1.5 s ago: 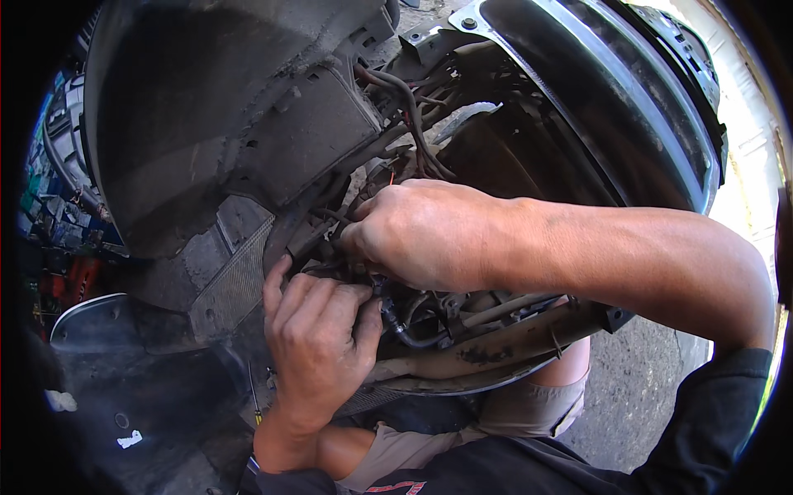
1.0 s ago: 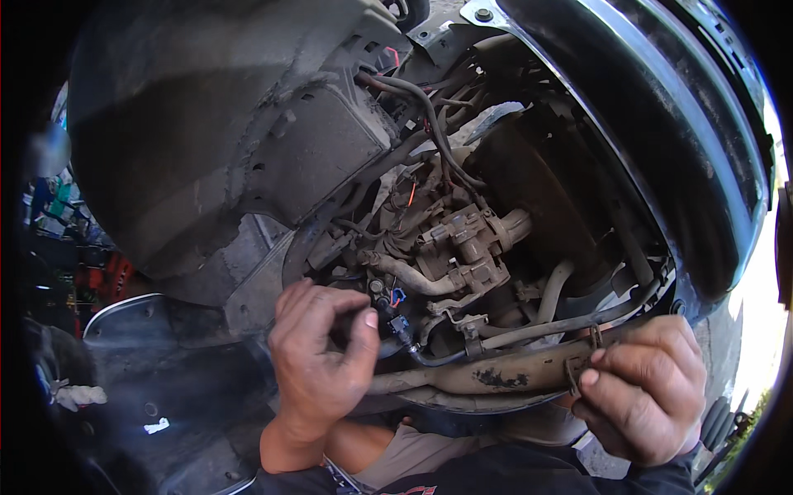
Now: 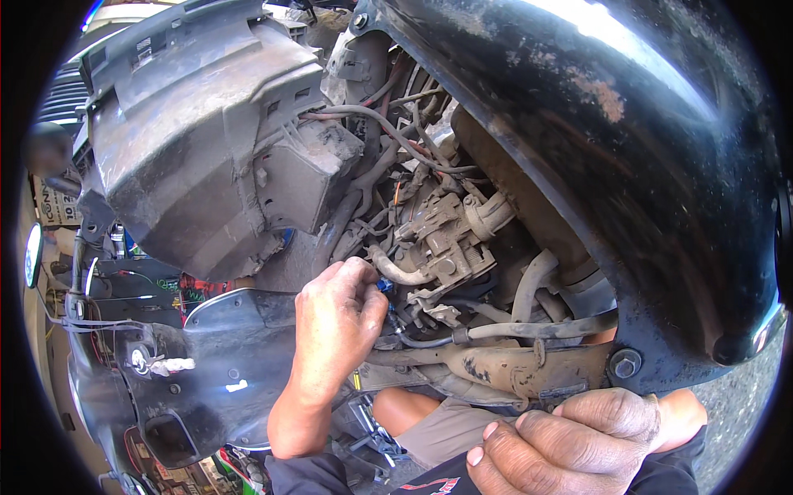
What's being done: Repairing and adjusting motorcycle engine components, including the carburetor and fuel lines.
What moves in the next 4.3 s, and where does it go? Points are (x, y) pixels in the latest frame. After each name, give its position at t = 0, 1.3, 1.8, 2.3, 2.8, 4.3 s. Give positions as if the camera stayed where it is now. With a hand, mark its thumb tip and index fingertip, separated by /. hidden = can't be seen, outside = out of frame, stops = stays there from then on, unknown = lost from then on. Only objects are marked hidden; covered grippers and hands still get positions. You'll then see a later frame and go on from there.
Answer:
right hand: (469, 427)/(482, 449) (506, 455)/(493, 468) (513, 469)/(496, 475) (512, 473)/(493, 474) (521, 474)/(499, 477) (504, 460)/(494, 464)

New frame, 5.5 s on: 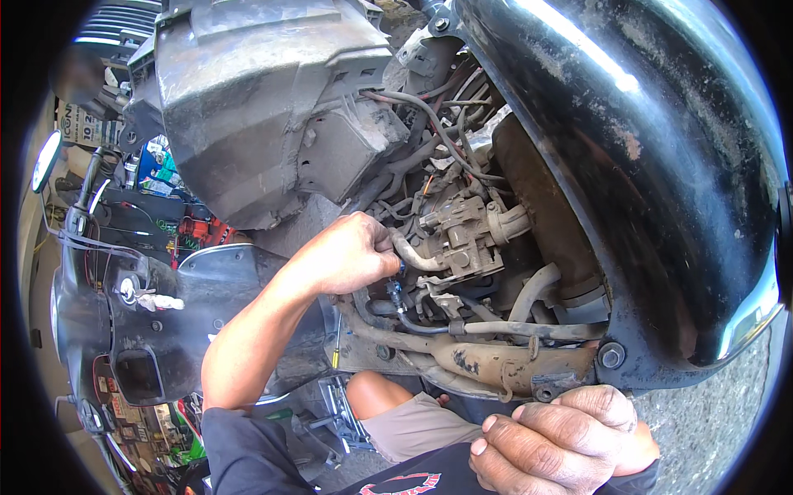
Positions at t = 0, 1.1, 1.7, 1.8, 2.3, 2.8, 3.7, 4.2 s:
left hand: (389, 266)/(378, 267) (382, 282)/(376, 269) (386, 278)/(383, 266) (388, 276)/(385, 266) (395, 270)/(393, 259) (398, 269)/(394, 253) (373, 277)/(372, 260) (299, 260)/(308, 255)
right hand: (500, 442)/(487, 439) (496, 435)/(485, 434) (484, 414)/(479, 402) (483, 397)/(470, 378) (426, 283)/(420, 271) (432, 282)/(419, 253) (421, 445)/(401, 432) (446, 418)/(452, 413)

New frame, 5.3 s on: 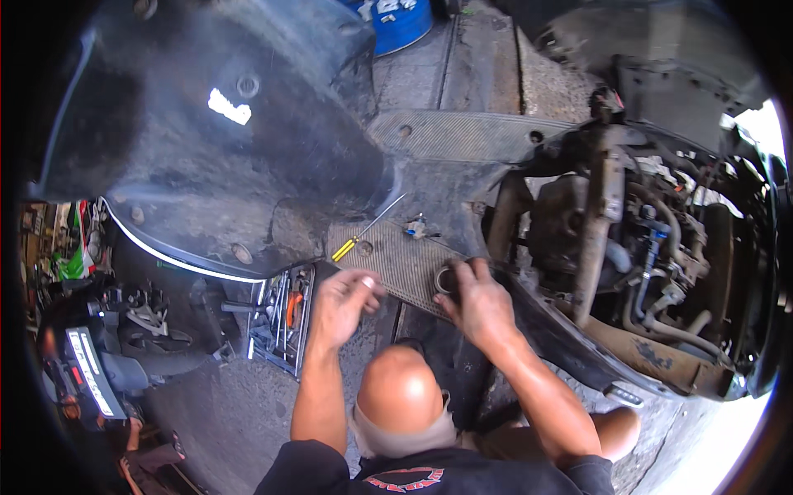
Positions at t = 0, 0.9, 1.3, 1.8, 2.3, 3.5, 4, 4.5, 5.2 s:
fuel injector with metal holder and blue connector: (418, 228) (418, 228) (418, 228) (418, 228) (418, 228) (412, 295) (399, 310) (388, 311) (382, 316)
round black cap: (447, 280) (378, 338) (358, 353) (349, 323) hidden (375, 300) (356, 321) (344, 323) (343, 322)
left hand: (370, 278)/(377, 276) (367, 334)/(375, 336) (367, 345)/(364, 342) (360, 317)/(358, 308) (411, 242)/(404, 210) (408, 298)/(404, 279) (398, 318)/(388, 302) (388, 318)/(377, 303) (372, 317)/(370, 298)
right hand: (443, 298)/(458, 263) (403, 367)/(395, 338) (427, 330)/(425, 318) (453, 260)/(466, 232) (432, 247)/(441, 202) (432, 307)/(422, 293) (410, 319)/(418, 306) (426, 330)/(425, 328) (397, 352)/(417, 302)

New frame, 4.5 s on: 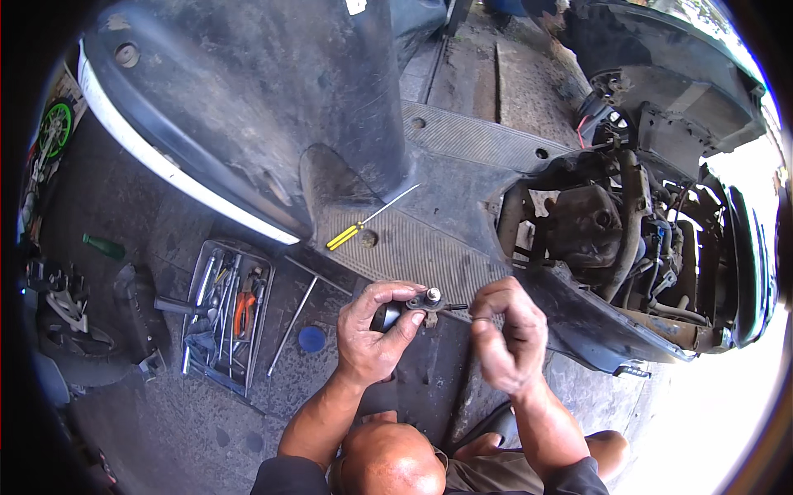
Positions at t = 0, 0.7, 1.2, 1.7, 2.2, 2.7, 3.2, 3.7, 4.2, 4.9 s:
fuel injector with metal holder and blue connector: (430, 304) (417, 312) (429, 320) (463, 328) (439, 351) (421, 350) (391, 366) (404, 381) (423, 368) (558, 426)
round black cap: (385, 318) (378, 319) (388, 329) (376, 348) (331, 373) (304, 387) stops
blue-grey rag: (202, 346) (202, 346) (202, 346) (202, 346) (202, 346) (202, 343) (367, 390) (365, 393) (318, 380) hidden
left hand: (420, 315)/(411, 295) (400, 315)/(394, 292) (416, 330)/(405, 307) (398, 339)/(390, 322) (301, 370)/(284, 359) (185, 330)/(176, 324) (361, 373)/(355, 358) (358, 357)/(361, 343) (289, 353)/(284, 338) (287, 331)/(282, 319)
right hand: (478, 323)/(479, 319) (430, 356)/(446, 298) (418, 360)/(436, 301) (458, 359)/(465, 309) (442, 385)/(439, 334) (427, 377)/(411, 333) (385, 397)/(390, 350) (397, 412)/(402, 362) (434, 401)/(413, 349) (565, 451)/(525, 425)

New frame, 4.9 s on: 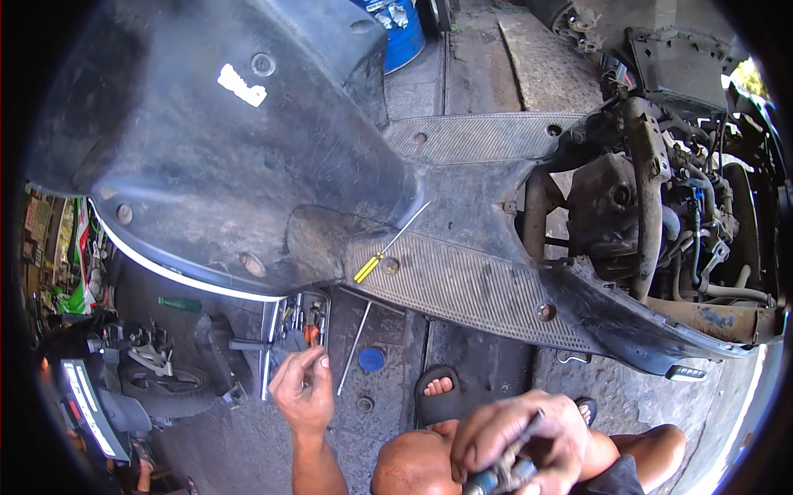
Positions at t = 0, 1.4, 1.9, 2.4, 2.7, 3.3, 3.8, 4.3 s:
fuel injector with metal holder and blue connector: (502, 471) (525, 406) (598, 424) (670, 432) (641, 393) (653, 363) (619, 339) (574, 351)
left hand: (322, 359)/(317, 349) (491, 421)/(495, 398) outside (637, 445)/(658, 391) (607, 398)/(616, 371) (494, 361)/(494, 348) (394, 326)/(392, 319) (436, 396)/(434, 393)
right hand: outside/(479, 461) (542, 434)/(507, 361) unknown

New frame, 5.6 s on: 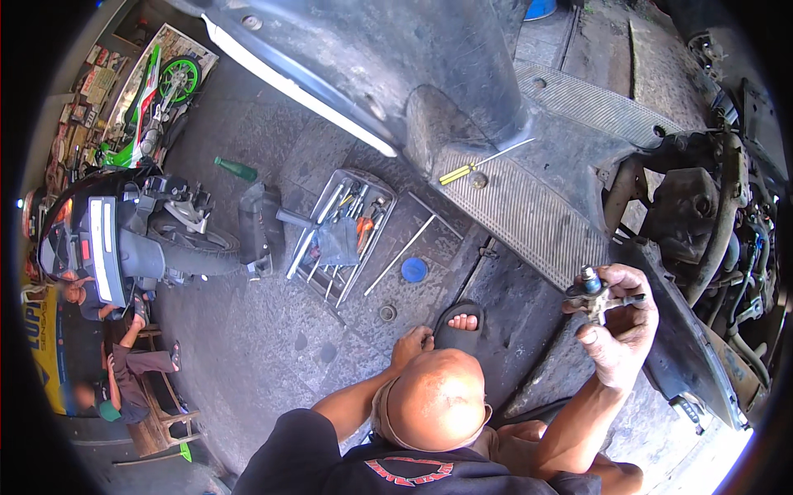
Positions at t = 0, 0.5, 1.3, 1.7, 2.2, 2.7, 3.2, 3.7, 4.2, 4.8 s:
left hand: (431, 339)/(429, 333) (478, 302)/(477, 296) unknown
right hand: (579, 339)/(605, 268) (579, 379)/(623, 271) unknown

